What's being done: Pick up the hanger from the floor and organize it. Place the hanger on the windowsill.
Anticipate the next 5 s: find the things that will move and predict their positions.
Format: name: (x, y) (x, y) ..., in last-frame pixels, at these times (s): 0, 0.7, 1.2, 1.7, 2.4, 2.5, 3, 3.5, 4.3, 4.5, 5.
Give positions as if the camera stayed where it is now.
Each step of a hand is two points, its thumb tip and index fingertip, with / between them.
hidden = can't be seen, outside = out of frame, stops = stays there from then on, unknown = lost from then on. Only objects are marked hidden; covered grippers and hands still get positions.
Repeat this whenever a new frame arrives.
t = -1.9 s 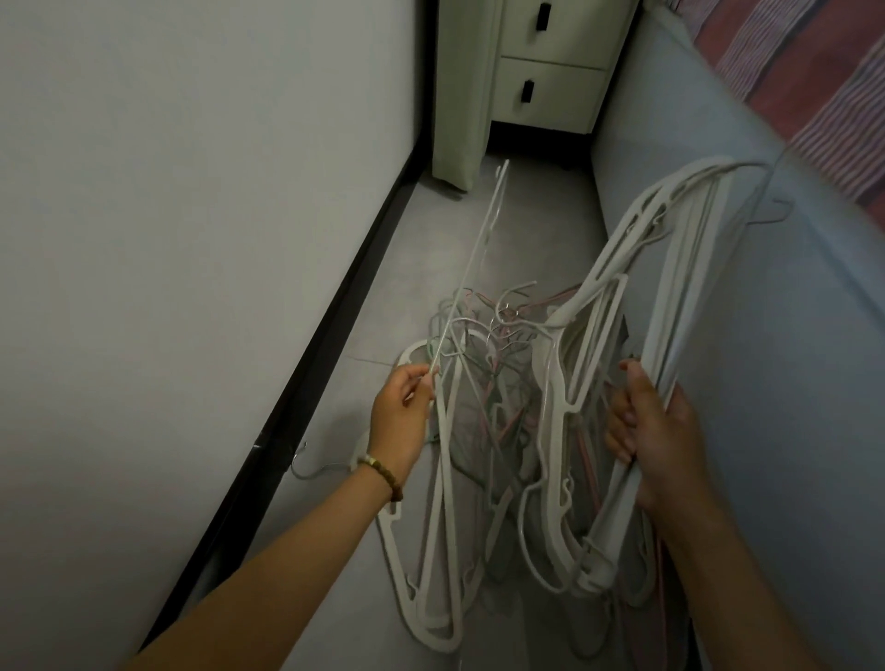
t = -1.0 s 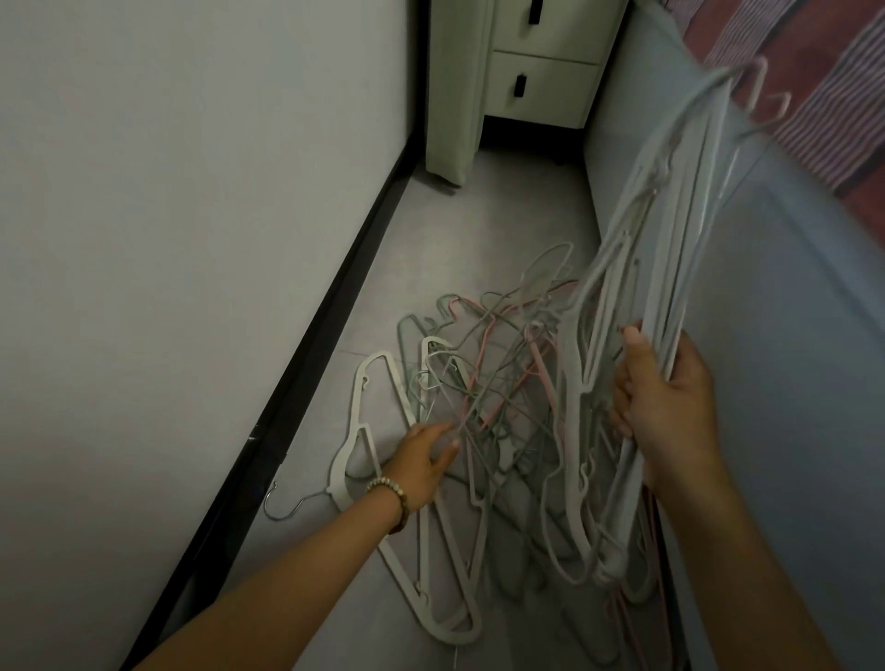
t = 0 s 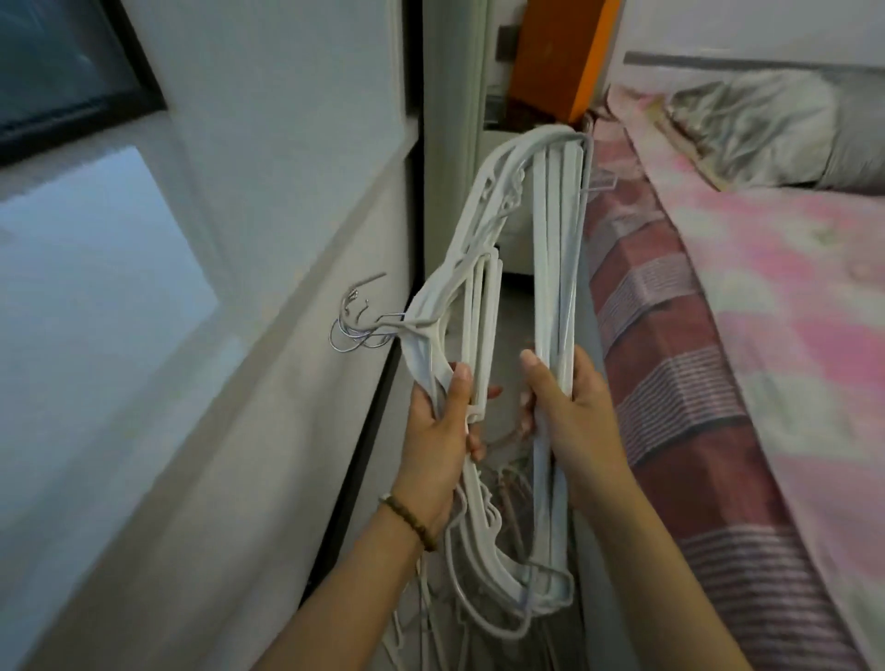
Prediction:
bunch of pink, white and grey hangers: hidden hidden hidden hidden hidden hidden hidden (523, 576) (530, 594) (529, 592) (516, 590)
right hand: (522, 350)/(522, 356) outside unknown

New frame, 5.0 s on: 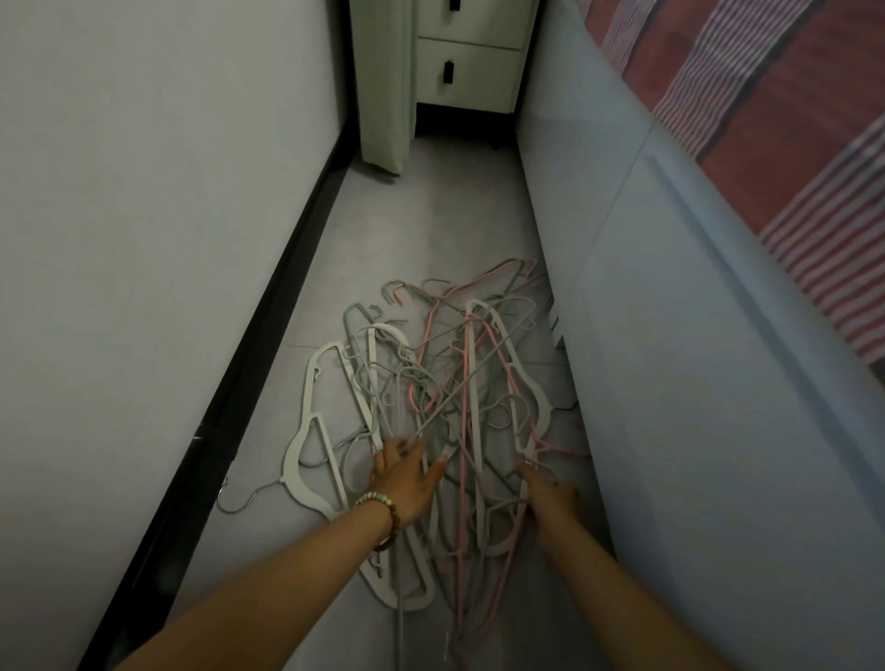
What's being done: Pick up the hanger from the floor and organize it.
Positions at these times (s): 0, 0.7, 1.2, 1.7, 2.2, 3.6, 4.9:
thin white wire hanger: (449, 387) (404, 352) (385, 320) (368, 296) (389, 288) hidden hidden
bunch of pink, white and grey hangers: (501, 429) (462, 375) (483, 319) (509, 274) (489, 245) (488, 294) (473, 292)
left hand: (442, 454)/(422, 429) (400, 392)/(398, 389) (413, 356)/(387, 344) (399, 332)/(380, 320) (423, 303)/(434, 294) (373, 259)/(435, 270) (397, 256)/(471, 284)
right hand: (509, 465)/(537, 479) (470, 373)/(463, 388) (491, 343)/(509, 306) (547, 302)/(559, 264) (541, 264)/(545, 217) (531, 296)/(526, 260) (522, 298)/(511, 269)

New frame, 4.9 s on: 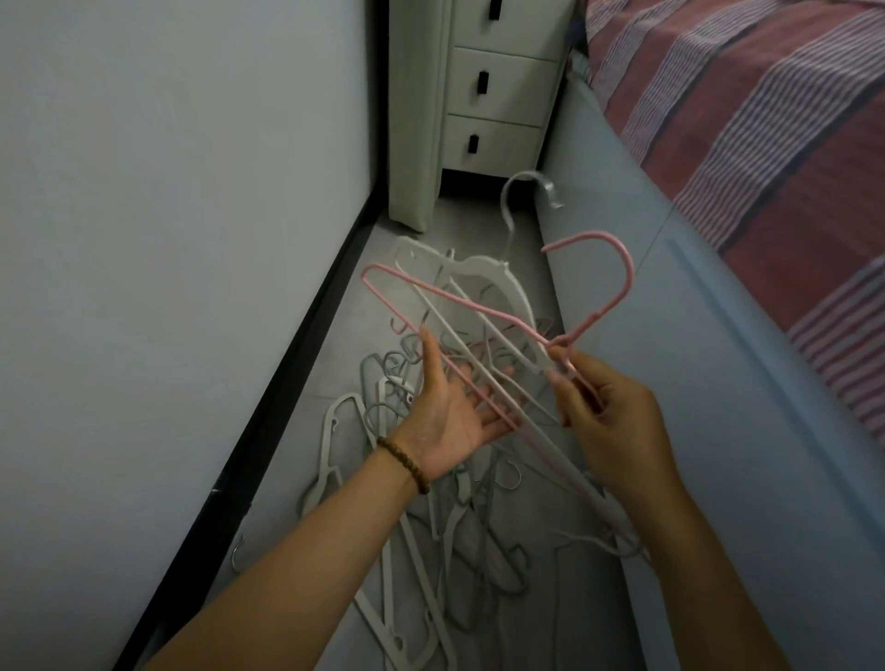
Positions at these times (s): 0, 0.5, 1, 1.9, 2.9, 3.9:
bunch of pink, white and grey hangers: (505, 367) (492, 412) (485, 425) (468, 390) (531, 359) (574, 333)
left hand: (432, 327)/(497, 351) (446, 377)/(499, 410) (410, 390)/(451, 406) (444, 376)/(458, 382) (479, 325)/(524, 346) (480, 376)/(498, 344)
right hand: (552, 374)/(540, 345) (502, 423)/(487, 431) (502, 457)/(495, 450) (525, 394)/(527, 401) (571, 348)/(594, 343) (633, 333)/(599, 346)

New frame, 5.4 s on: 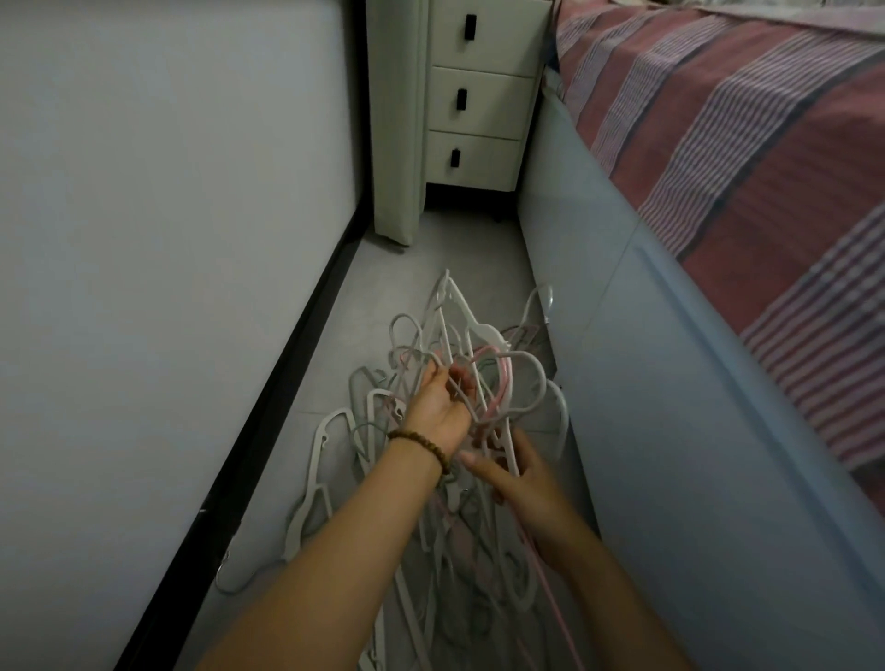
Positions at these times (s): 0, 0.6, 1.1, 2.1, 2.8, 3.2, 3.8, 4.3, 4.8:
thin white wire hanger: hidden (430, 400) (360, 384) (294, 412) (297, 405) stops
bunch of pink, white and grey hangers: (484, 408) (535, 383) (523, 390) (445, 436) (450, 406) (479, 390) (512, 438) (509, 444) (547, 440)
left hand: (453, 359)/(457, 344) (440, 448)/(431, 438) (353, 417)/(376, 423) (346, 443)/(284, 422) (435, 413)/(420, 446) (433, 363)/(458, 382) (414, 440)/(434, 464) (476, 406)/(487, 434) (448, 413)/(421, 419)
right hand: (462, 453)/(466, 420) (525, 387)/(529, 400) (511, 400)/(513, 411) (474, 449)/(478, 477) (444, 484)/(450, 489) (496, 406)/(515, 423) (500, 433)/(509, 438) (489, 449)/(500, 445) (518, 447)/(532, 443)

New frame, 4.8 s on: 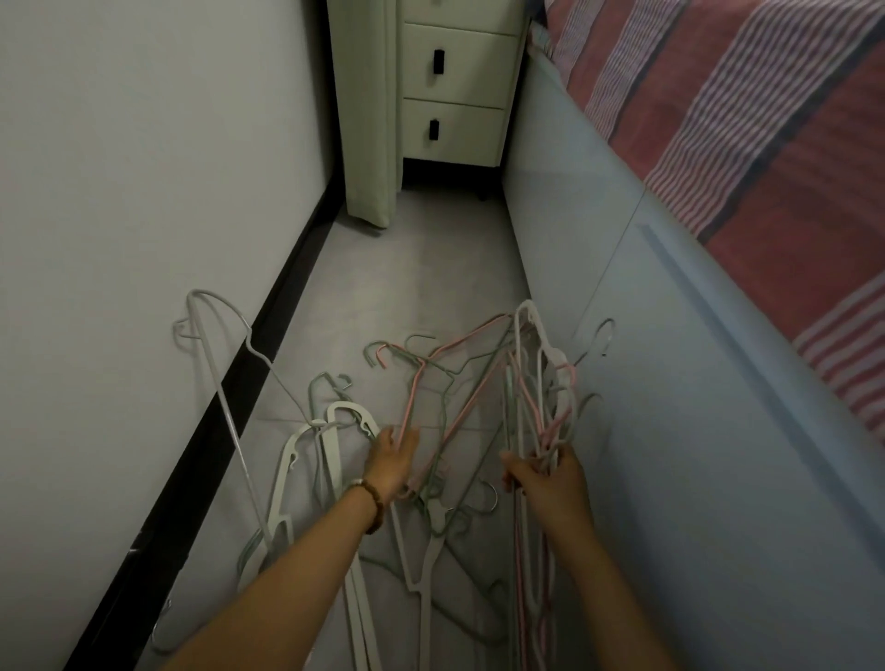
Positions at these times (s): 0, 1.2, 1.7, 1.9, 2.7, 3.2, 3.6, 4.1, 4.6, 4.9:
bunch of pink, white and grey hangers: (539, 450) (549, 452) (523, 489) (515, 496) (555, 490) (489, 516) (478, 515) (491, 293) hidden hidden
bunch of pink and green wire hangers: (442, 394) (447, 412) (433, 540) (456, 537) (453, 515) (450, 528) (461, 526) (458, 249) hidden hidden
left hand: (426, 419)/(398, 424) (413, 470)/(422, 455) outside/(442, 572) (476, 609)/(477, 542) (458, 483)/(459, 487) (461, 479)/(482, 487) (469, 499)/(484, 503) (475, 160)/(542, 233) unknown
right hand: (507, 457)/(523, 453) (510, 476)/(516, 480) (479, 519)/(504, 506) (466, 529)/(493, 508) (537, 473)/(531, 476) (453, 532)/(462, 489) (440, 538)/(444, 528) (457, 148)/(481, 135) unknown

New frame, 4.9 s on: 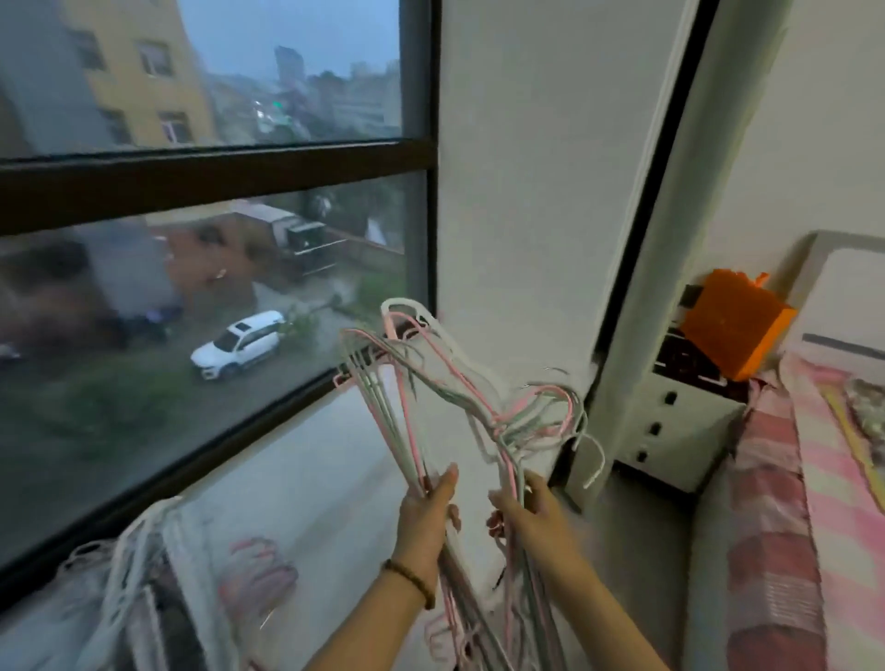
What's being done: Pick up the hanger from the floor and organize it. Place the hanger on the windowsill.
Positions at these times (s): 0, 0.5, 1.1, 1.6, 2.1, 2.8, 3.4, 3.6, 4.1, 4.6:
thin white wire hanger: (479, 616) (479, 616) (479, 616) (479, 616) (479, 616) (479, 616) (485, 626) (512, 628) (536, 657) outside
bunch of pink, white and grey hangers: (456, 463) (217, 578) (197, 622) (199, 610) (199, 610) hidden hidden hidden hidden hidden
bunch of pink and green wire hangers: (442, 463) (198, 585) (183, 628) (192, 609) (192, 609) hidden hidden hidden hidden hidden
left hand: (459, 468)/(451, 488) (156, 584)/(160, 588) (134, 621)/(82, 627) (292, 528)/(271, 504) (539, 622)/(520, 592) outside outside outside outside outside
right hand: (488, 491)/(495, 477) (208, 595)/(220, 572) (161, 642)/(208, 609) (333, 571)/(343, 556) (583, 660)/(588, 644) outside outside outside outside outside

